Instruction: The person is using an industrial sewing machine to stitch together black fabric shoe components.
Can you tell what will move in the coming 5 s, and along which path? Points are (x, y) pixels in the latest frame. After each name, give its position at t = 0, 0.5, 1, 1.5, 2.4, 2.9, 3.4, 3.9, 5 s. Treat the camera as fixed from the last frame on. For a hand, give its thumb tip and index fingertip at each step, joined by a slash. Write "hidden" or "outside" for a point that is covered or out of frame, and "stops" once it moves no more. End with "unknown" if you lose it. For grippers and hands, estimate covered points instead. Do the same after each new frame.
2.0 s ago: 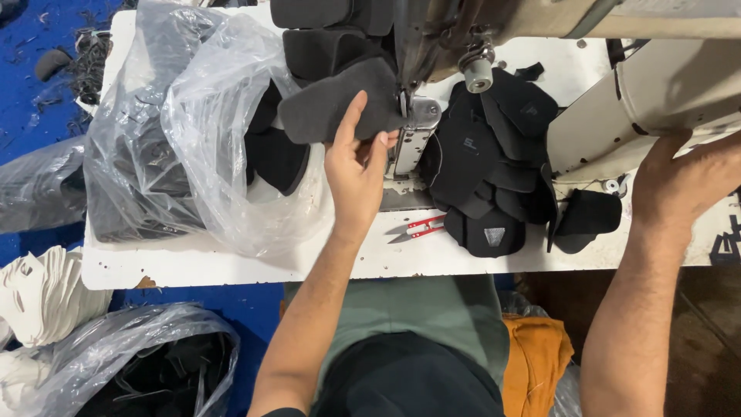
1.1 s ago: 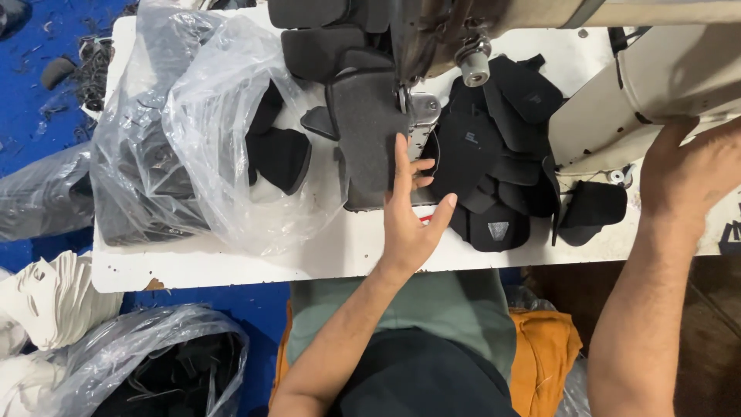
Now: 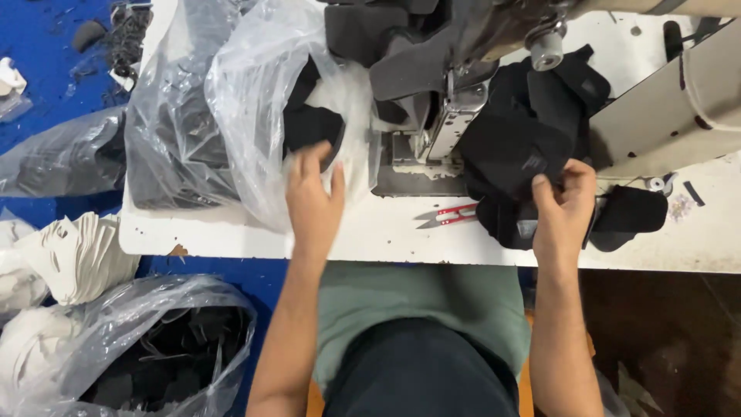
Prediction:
dark grey fabric tongue lining: (315, 130) (307, 124) (304, 118) (412, 188) (426, 191) (417, 150) (409, 75) (413, 58) (380, 89)
black shoe tongue with logo: (518, 151) (512, 150) (507, 191) (441, 195) hidden hidden hidden hidden hidden
left hand: (340, 165)/(329, 145) (318, 151)/(298, 129) (301, 156)/(286, 135) (408, 234)/(412, 217) (417, 236)/(421, 212) (416, 202)/(421, 172) (404, 129)/(408, 85) (403, 111)/(415, 76) (419, 137)/(409, 95)
right hand: (540, 172)/(555, 162) (531, 172)/(563, 147) (529, 213)/(544, 194) (448, 226)/(444, 212) (446, 219)/(441, 207) (453, 180)/(450, 152) (452, 103)/(496, 52) (732, 129)/outside outside

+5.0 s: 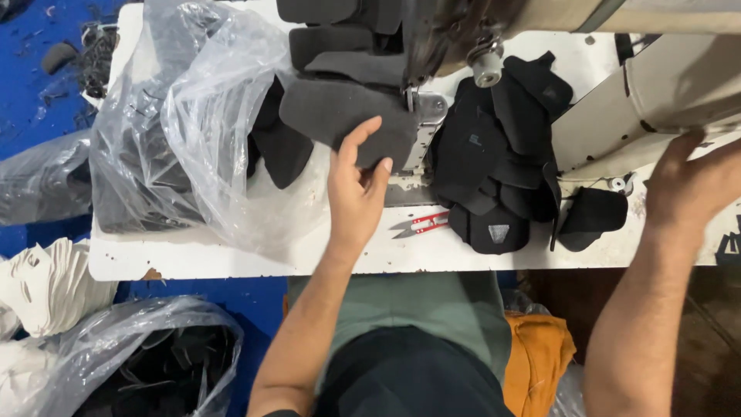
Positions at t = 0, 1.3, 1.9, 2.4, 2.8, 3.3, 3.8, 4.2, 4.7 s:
dark grey fabric tongue lining: (347, 119) (372, 148) (377, 134) (372, 92) (386, 85) stops
dark grey fabric tongue lining: (281, 153) (281, 153) (281, 153) (281, 153) (281, 153) (282, 160) (403, 217) stops
black shoe tongue with logo: (467, 153) (467, 153) (467, 153) (467, 153) (463, 175) (520, 137) (430, 211) hidden hidden
left hand: (388, 162)/(375, 124) (432, 209)/(388, 151) (452, 201)/(404, 140) (402, 138)/(376, 94) (348, 161)/(327, 132) (293, 187)/(267, 171) (400, 248)/(400, 233) (402, 244)/(405, 228) (401, 243)/(403, 226)
right hand: (689, 149)/(731, 121) (676, 144)/(734, 128) (691, 143)/(712, 116) unknown

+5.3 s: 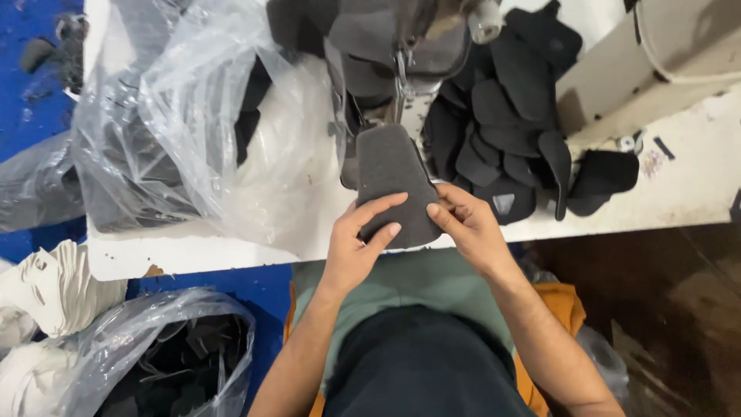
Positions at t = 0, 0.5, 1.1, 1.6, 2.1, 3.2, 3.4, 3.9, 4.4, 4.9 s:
dark grey fabric tongue lining: (394, 185) (356, 73) (361, 48) (360, 42) (334, 78) (336, 70) (345, 87) (376, 115) (383, 85) (374, 15)
left hand: (399, 227)/(402, 198) (375, 126)/(365, 77) (368, 103)/(373, 70) (366, 89)/(369, 54) (369, 118)/(353, 84) (390, 104)/(359, 61) (405, 144)/(360, 91) (466, 182)/(393, 115) (469, 161)/(409, 97) (368, 56)/(349, 1)
right hand: (432, 208)/(424, 192) (412, 92)/(445, 29) (703, 76)/outside (725, 92)/outside (722, 88)/outside (727, 85)/outside (718, 83)/outside (721, 81)/outside (725, 73)/outside (609, 85)/(615, 46)

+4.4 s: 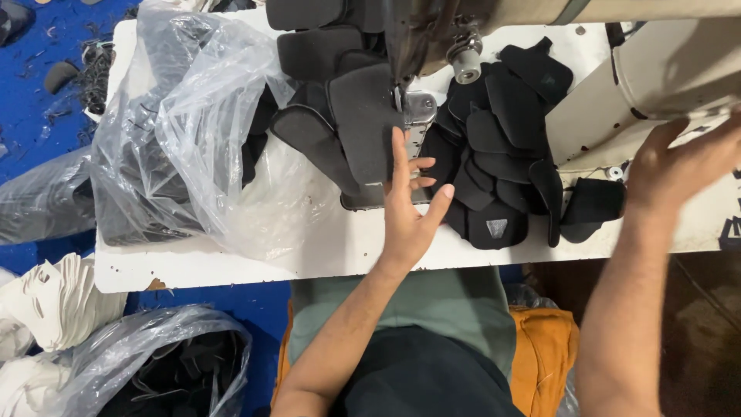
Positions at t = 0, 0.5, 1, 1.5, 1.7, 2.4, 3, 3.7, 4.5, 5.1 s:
dark grey fabric tongue lining: (367, 124) (360, 68) (353, 90) stops
dark grey fabric tongue lining: hidden hidden (254, 140) (277, 179) (316, 181) (338, 219) (392, 223) (389, 227) (374, 197) (357, 105)
black shoe tongue with logo: (515, 110) (515, 110) (507, 123) (481, 123) (475, 131) (491, 166) (423, 241) hidden hidden hidden
left hand: (450, 188)/(396, 131) (361, 94)/(344, 48) (286, 171)/(274, 148) (273, 198)/(266, 187) (295, 222)/(276, 205) (338, 251)/(335, 231) (387, 253)/(390, 234) (391, 258)/(392, 237) (382, 234)/(382, 206) (362, 151)/(361, 111)
right hand: (676, 116)/(719, 94) (574, 124)/(576, 91) (559, 128)/(543, 111) (473, 133)/(476, 135) (459, 150)/(451, 153) (498, 199)/(512, 191) (426, 234)/(415, 226) (416, 237)/(409, 231) (412, 208)/(405, 197) (409, 121)/(433, 76)

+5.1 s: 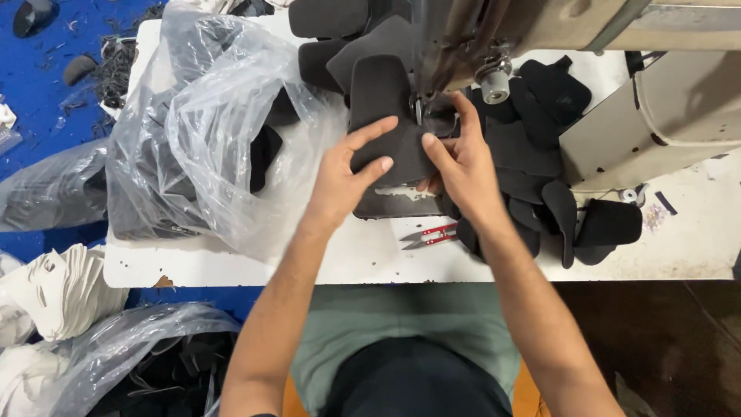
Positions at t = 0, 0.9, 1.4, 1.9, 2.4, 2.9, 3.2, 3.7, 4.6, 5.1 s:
dark grey fabric tongue lining: (388, 119) (381, 101) (361, 127) (361, 129) (365, 138) (395, 165) (397, 144) (389, 91) (394, 112) (394, 112)
dark grey fabric tongue lining: (264, 154) (264, 154) (264, 154) (264, 154) (264, 154) (264, 154) (264, 154) (264, 154) (259, 156) (260, 170)
black shoe tongue with logo: (556, 90) (556, 90) (556, 90) (556, 90) (556, 90) (556, 90) (556, 90) (556, 90) (545, 106) (566, 96)
left hand: (390, 164)/(392, 125) (382, 139)/(386, 103) (386, 163)/(375, 132) (404, 158)/(388, 123) (416, 181)/(381, 134) (468, 231)/(418, 169) (465, 215)/(419, 156) (392, 124)/(369, 83) (258, 175)/(246, 159) (292, 186)/(292, 179)
right hand: (438, 137)/(462, 96) (704, 161)/(738, 136) (692, 166)/(726, 143) (699, 164)/(729, 128) (695, 164)/(729, 137) (708, 160)/(733, 134) (713, 149)/(740, 118) (686, 135)/(716, 102) (543, 124)/(569, 86) (565, 109)/(585, 91)

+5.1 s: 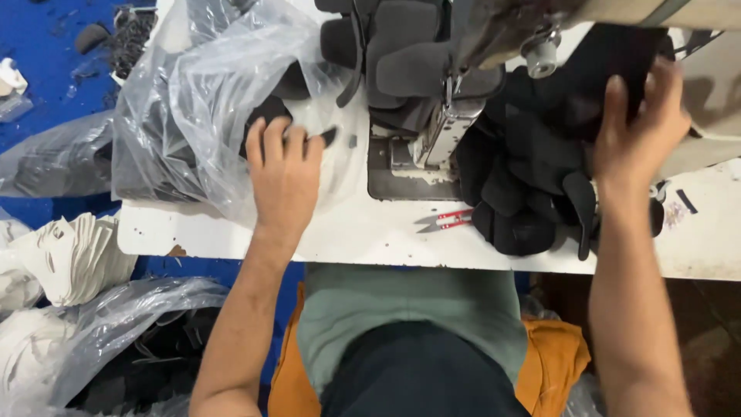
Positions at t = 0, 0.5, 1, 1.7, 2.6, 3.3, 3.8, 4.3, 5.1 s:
dark grey fabric tongue lining: (289, 130) (370, 145) (440, 210) (439, 204) (421, 101) (428, 87) (421, 60) (400, 107) (399, 85)
black shoe tongue with logo: (614, 70) (482, 222) (460, 213) hidden hidden hidden hidden hidden hidden
left hand: (319, 150)/(319, 143) (341, 164)/(336, 151) (427, 243)/(432, 232) (429, 242)/(432, 229) (422, 156)/(422, 111) (412, 137)/(424, 102) (414, 113)/(419, 72) (421, 153)/(413, 121) (433, 123)/(416, 87)
right hand: (608, 87)/(632, 68) (498, 244)/(511, 218) (458, 233)/(450, 221) (454, 230)/(447, 225) (456, 126)/(486, 74) (726, 141)/outside outside (739, 160)/outside outside

